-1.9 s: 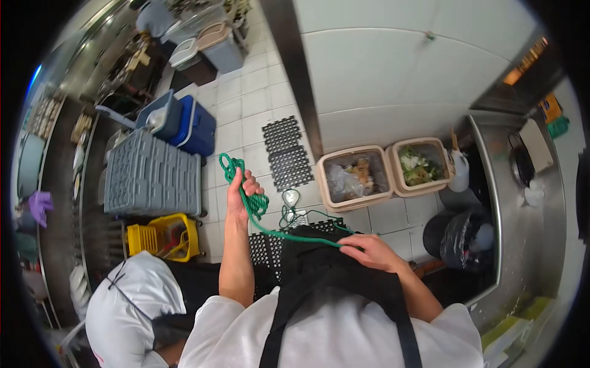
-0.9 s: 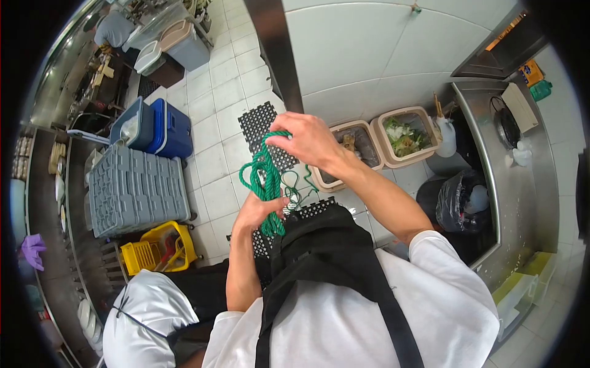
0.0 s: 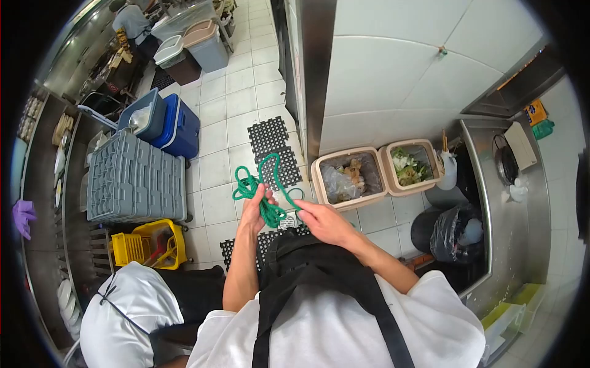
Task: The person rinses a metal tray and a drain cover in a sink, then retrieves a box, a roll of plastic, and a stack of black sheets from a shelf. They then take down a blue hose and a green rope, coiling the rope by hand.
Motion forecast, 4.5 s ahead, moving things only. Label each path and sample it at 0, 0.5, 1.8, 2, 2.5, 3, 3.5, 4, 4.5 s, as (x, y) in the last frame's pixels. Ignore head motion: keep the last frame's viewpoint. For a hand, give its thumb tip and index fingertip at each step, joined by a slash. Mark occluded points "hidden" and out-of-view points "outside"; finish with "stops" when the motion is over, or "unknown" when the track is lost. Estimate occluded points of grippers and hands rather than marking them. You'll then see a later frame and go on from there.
green rope: (259, 195) (249, 193) (277, 219) (283, 221) (281, 203) (282, 200) (278, 196) (269, 174) (272, 181)
left hand: (260, 180)/(267, 185) (251, 180)/(255, 186) (288, 202)/(293, 189) (296, 197)/(298, 184) (290, 193)/(298, 195) (298, 208)/(297, 201) (281, 181)/(288, 178) (282, 169)/(280, 163) (268, 177)/(271, 174)
right hand: (302, 212)/(296, 197) (302, 228)/(292, 220) (248, 199)/(249, 166) (251, 193)/(256, 171) (276, 177)/(267, 158) (272, 188)/(267, 164) (278, 177)/(269, 161) (275, 210)/(284, 171) (301, 200)/(295, 181)

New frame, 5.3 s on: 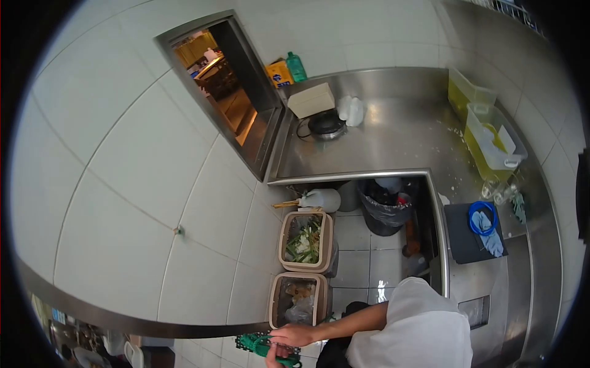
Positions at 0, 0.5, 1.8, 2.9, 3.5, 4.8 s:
green rope: (262, 347) (254, 352) outside outside outside outside
left hand: (276, 343)/(280, 347) (260, 348)/(267, 343) outside outside outside outside
right hand: (273, 339)/(271, 337) (277, 354)/(271, 348) outside outside outside outside

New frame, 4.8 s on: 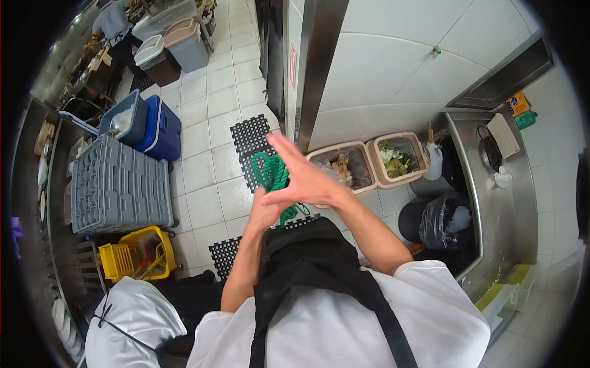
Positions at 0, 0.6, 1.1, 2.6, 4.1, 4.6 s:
green rope: (275, 180) (282, 184) (207, 176) (267, 188) (266, 176) (242, 165)
left hand: (295, 197)/(289, 177) (306, 193)/(305, 183) (220, 171)/(214, 168) (279, 190)/(280, 175) (289, 182)/(284, 162) (242, 152)/(244, 147)
right hand: (269, 178)/(277, 136) (319, 144)/(298, 151) (351, 228)/(341, 223) (290, 166)/(286, 151) (271, 153)/(272, 150) (324, 201)/(316, 210)

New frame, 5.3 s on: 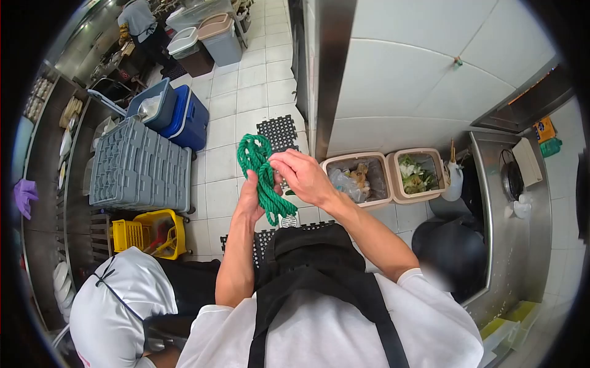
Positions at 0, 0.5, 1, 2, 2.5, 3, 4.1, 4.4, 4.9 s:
green rope: (264, 180) (229, 199) (246, 186) (305, 199) (306, 198) (308, 187) (265, 179) (256, 170) (278, 186)
left hand: (250, 164)/(274, 169) (238, 204)/(244, 198) (245, 172)/(254, 167) (313, 202)/(312, 200) (321, 208)/(320, 190) (325, 197)/(324, 175) (265, 168)/(271, 163) (264, 156)/(266, 153) (285, 174)/(289, 174)
right hand: (276, 164)/(273, 161) (276, 187)/(271, 174) (295, 193)/(298, 184) (358, 193)/(354, 184) (327, 183)/(324, 173) (328, 187)/(323, 170) (320, 219)/(316, 214) (335, 232)/(328, 220) (291, 167)/(285, 158)

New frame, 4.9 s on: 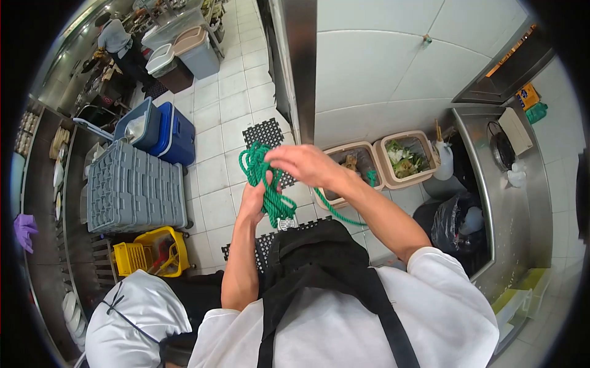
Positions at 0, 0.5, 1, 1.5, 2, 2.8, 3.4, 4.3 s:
green rope: (267, 184) (270, 190) (280, 197) (241, 170) (240, 175) (235, 169) (282, 167) (275, 207)
left hand: (273, 172)/(277, 171) (282, 197)/(281, 179) (282, 195)/(286, 187) (251, 173)/(249, 171) (254, 175)/(253, 168) (231, 161)/(233, 151) (270, 180)/(268, 166) (273, 219)/(279, 195)
right hand: (277, 163)/(270, 156) (263, 164)/(273, 159) (294, 168)/(297, 165) (358, 164)/(348, 150) (271, 173)/(266, 166) (331, 200)/(324, 197) (322, 167)/(313, 166) (305, 184)/(304, 181)

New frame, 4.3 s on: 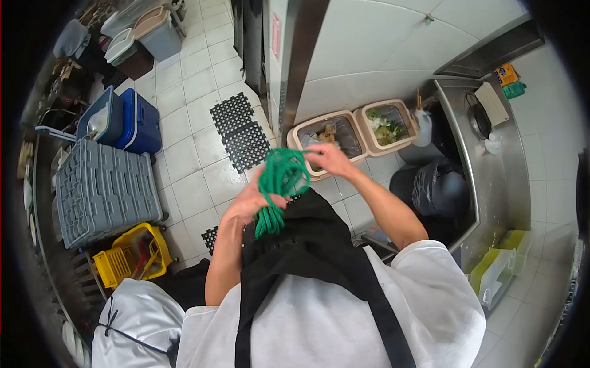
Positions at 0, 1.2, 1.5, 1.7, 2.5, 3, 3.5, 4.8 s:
green rope: (277, 184) (271, 127) (248, 123) (236, 140) (226, 141) (233, 149) (241, 159) (271, 138)
left hand: (285, 197)/(284, 171) (287, 130)/(281, 114) (255, 137)/(249, 127) (243, 145)/(233, 136) (217, 159)/(206, 148) (237, 162)/(210, 141) (235, 170)/(224, 140) (261, 154)/(255, 144)
right hand: (305, 156)/(301, 153) (292, 102)/(281, 91) (275, 47)/(267, 52) (255, 117)/(248, 116) (291, 154)/(300, 145) (276, 164)/(283, 168) (274, 143)/(277, 153) (295, 162)/(290, 157)

